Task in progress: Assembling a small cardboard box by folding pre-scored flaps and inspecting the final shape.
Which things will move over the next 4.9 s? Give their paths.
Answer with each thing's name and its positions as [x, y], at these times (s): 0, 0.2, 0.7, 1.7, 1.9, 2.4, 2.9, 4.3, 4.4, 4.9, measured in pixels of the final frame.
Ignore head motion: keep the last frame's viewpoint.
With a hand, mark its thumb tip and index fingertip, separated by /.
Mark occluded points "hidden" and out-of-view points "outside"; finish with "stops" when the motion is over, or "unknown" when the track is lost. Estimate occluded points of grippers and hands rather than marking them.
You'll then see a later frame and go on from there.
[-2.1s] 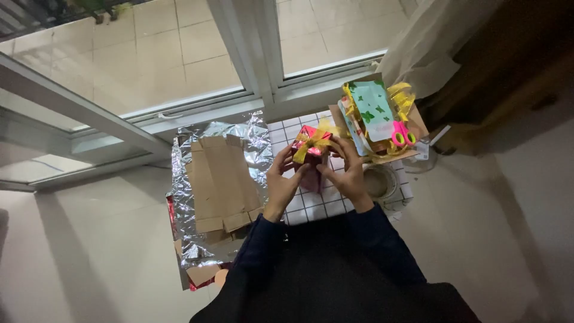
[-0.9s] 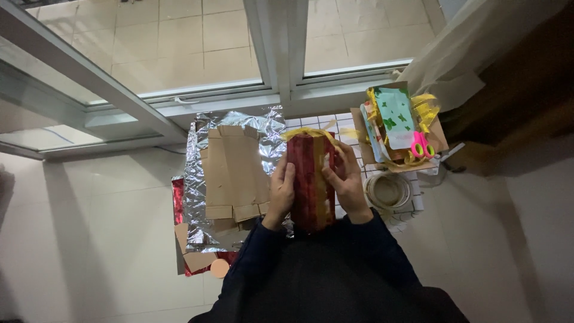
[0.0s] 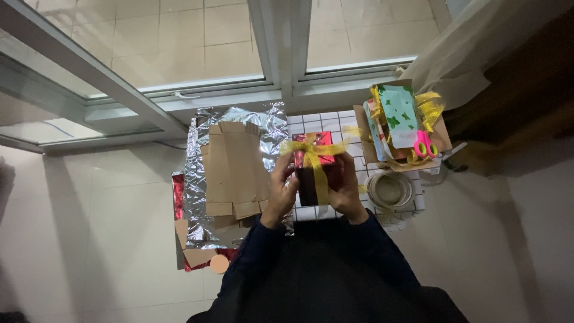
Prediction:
red foil gift box with yellow bow: [316, 168] [317, 167] [316, 172] [317, 171] [316, 166] [317, 148] [317, 148] [311, 168] [311, 168] [316, 152]
left hand: [298, 178]/[300, 147] [309, 188]/[304, 152] [315, 191]/[298, 146] [317, 170]/[301, 137] [317, 169]/[302, 137] [316, 162]/[298, 141] [318, 163]/[305, 142] [311, 185]/[312, 154] [311, 184]/[311, 153] [306, 157]/[308, 147]
right hand: [310, 188]/[334, 147] [316, 191]/[338, 149] [312, 187]/[336, 142] [323, 162]/[340, 126] [316, 168]/[336, 132] [312, 170]/[328, 144] [319, 164]/[328, 136] [319, 193]/[318, 148] [319, 190]/[318, 147] [311, 169]/[327, 136]

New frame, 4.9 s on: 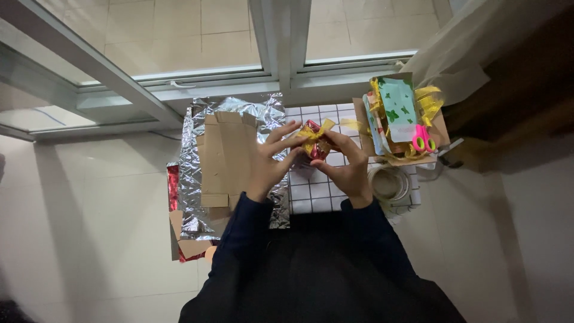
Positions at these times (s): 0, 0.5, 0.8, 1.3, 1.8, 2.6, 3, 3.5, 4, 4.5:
red foil gift box with yellow bow: [314, 144] [311, 152] [312, 157] [309, 155] [308, 154] [309, 151] [308, 153] [307, 152] [302, 156] [290, 167]
left hand: [304, 149]/[306, 138] [297, 163]/[305, 146] [305, 160]/[302, 150] [300, 157]/[293, 161] [294, 155]/[290, 161] [307, 170]/[288, 154] [308, 174]/[286, 149] [306, 167]/[284, 143] [306, 168]/[277, 143] [290, 174]/[268, 150]
right hand: [308, 161]/[325, 128] [302, 171]/[326, 131] [329, 142]/[327, 134] [322, 134]/[322, 139] [326, 134]/[325, 139] [328, 161]/[319, 135] [308, 174]/[316, 145] [312, 164]/[317, 142] [299, 174]/[319, 136] [295, 168]/[307, 128]

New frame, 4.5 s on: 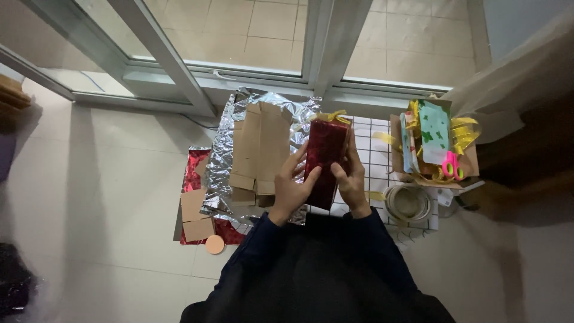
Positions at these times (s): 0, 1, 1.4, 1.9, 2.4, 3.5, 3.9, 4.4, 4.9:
red foil gift box with yellow bow: [325, 161] [313, 141] [313, 133] [307, 130] [307, 130] [306, 124] [306, 131] stops
small brown cardboard box: [261, 150] [261, 150] [261, 150] [261, 150] [261, 150] [261, 150] [261, 150] [263, 148] [268, 134]
left hand: [324, 168]/[308, 140] [314, 147]/[298, 127] [313, 137]/[300, 121] [309, 137]/[293, 122] [311, 141]/[294, 125] [308, 141]/[304, 125] [296, 143]/[291, 123] [268, 149]/[265, 134] [244, 144]/[243, 124]
right hand: [330, 163]/[349, 129] [319, 147]/[325, 125] [318, 139]/[325, 119] [313, 141]/[319, 121] [315, 140]/[321, 121] [313, 141]/[308, 125] [297, 143]/[296, 124] [274, 159]/[272, 136] [264, 146]/[284, 109]

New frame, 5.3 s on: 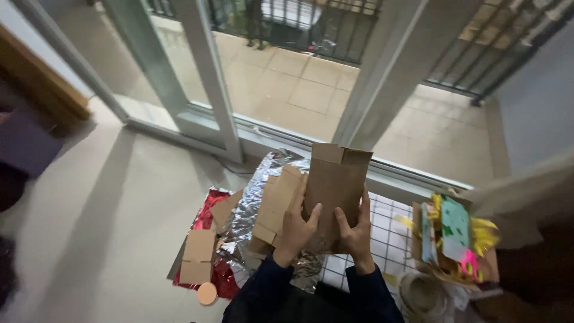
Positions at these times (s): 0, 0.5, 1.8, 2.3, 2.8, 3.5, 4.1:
small brown cardboard box: [335, 197] [373, 224] [398, 226] [387, 224] [381, 227] stops
left hand: [320, 203]/[306, 174] [363, 235]/[349, 199] [389, 251]/[385, 209] [367, 243]/[372, 208] [364, 243]/[368, 207] [367, 241]/[375, 204] [360, 242]/[377, 215]
right hand: [337, 208]/[363, 179] [372, 238]/[404, 217] [377, 249]/[412, 233] [370, 239]/[395, 222] [365, 242]/[397, 218] [368, 250]/[409, 222] [375, 248]/[397, 218]

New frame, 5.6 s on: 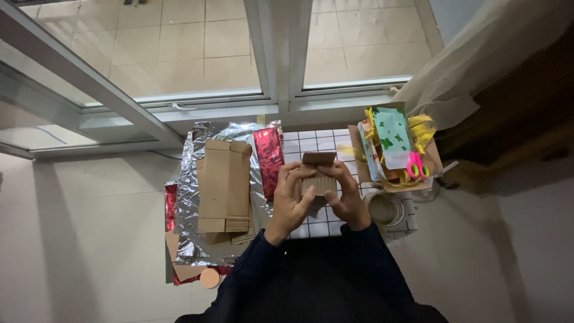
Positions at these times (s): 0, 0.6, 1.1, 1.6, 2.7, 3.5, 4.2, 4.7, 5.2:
small brown cardboard box: [317, 180] [318, 178] [320, 180] [319, 181] [313, 189] stops
left hand: [315, 186]/[314, 172] [315, 188]/[302, 153] [317, 189]/[307, 172] [311, 185]/[305, 171] [294, 181]/[307, 170] [313, 210]/[295, 169] [310, 212]/[289, 181] [297, 212]/[289, 180] [298, 208]/[299, 188]
right hand: [325, 193]/[318, 167] [327, 194]/[338, 155] [332, 196]/[333, 170] [327, 198]/[331, 170] [307, 209]/[312, 186] [305, 205]/[310, 173] [308, 206]/[332, 177] [323, 205]/[329, 175] [322, 197]/[323, 185]

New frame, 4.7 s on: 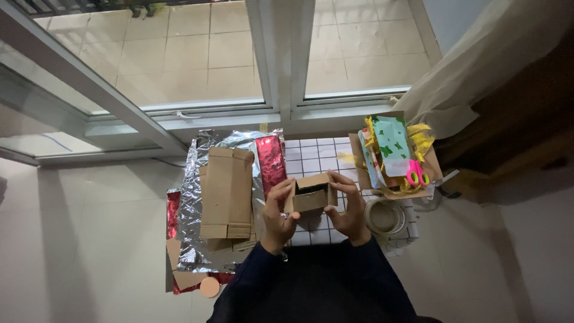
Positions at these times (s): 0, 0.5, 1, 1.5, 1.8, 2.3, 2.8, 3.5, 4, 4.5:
left hand: [299, 220]/[291, 188] [300, 216]/[300, 195] [300, 208]/[311, 201] [301, 211]/[315, 208] [296, 223]/[311, 211] [311, 216]/[312, 198] [309, 226]/[305, 189] [314, 232]/[306, 185] [316, 223]/[294, 180] [321, 216]/[287, 183]
right hand: [324, 212]/[330, 183] [323, 205]/[324, 193] [323, 205]/[316, 199] [338, 215]/[320, 200] [331, 226]/[320, 205] [322, 214]/[325, 203] [319, 222]/[327, 185] [315, 237]/[323, 182] [319, 227]/[332, 176] [324, 216]/[339, 178]

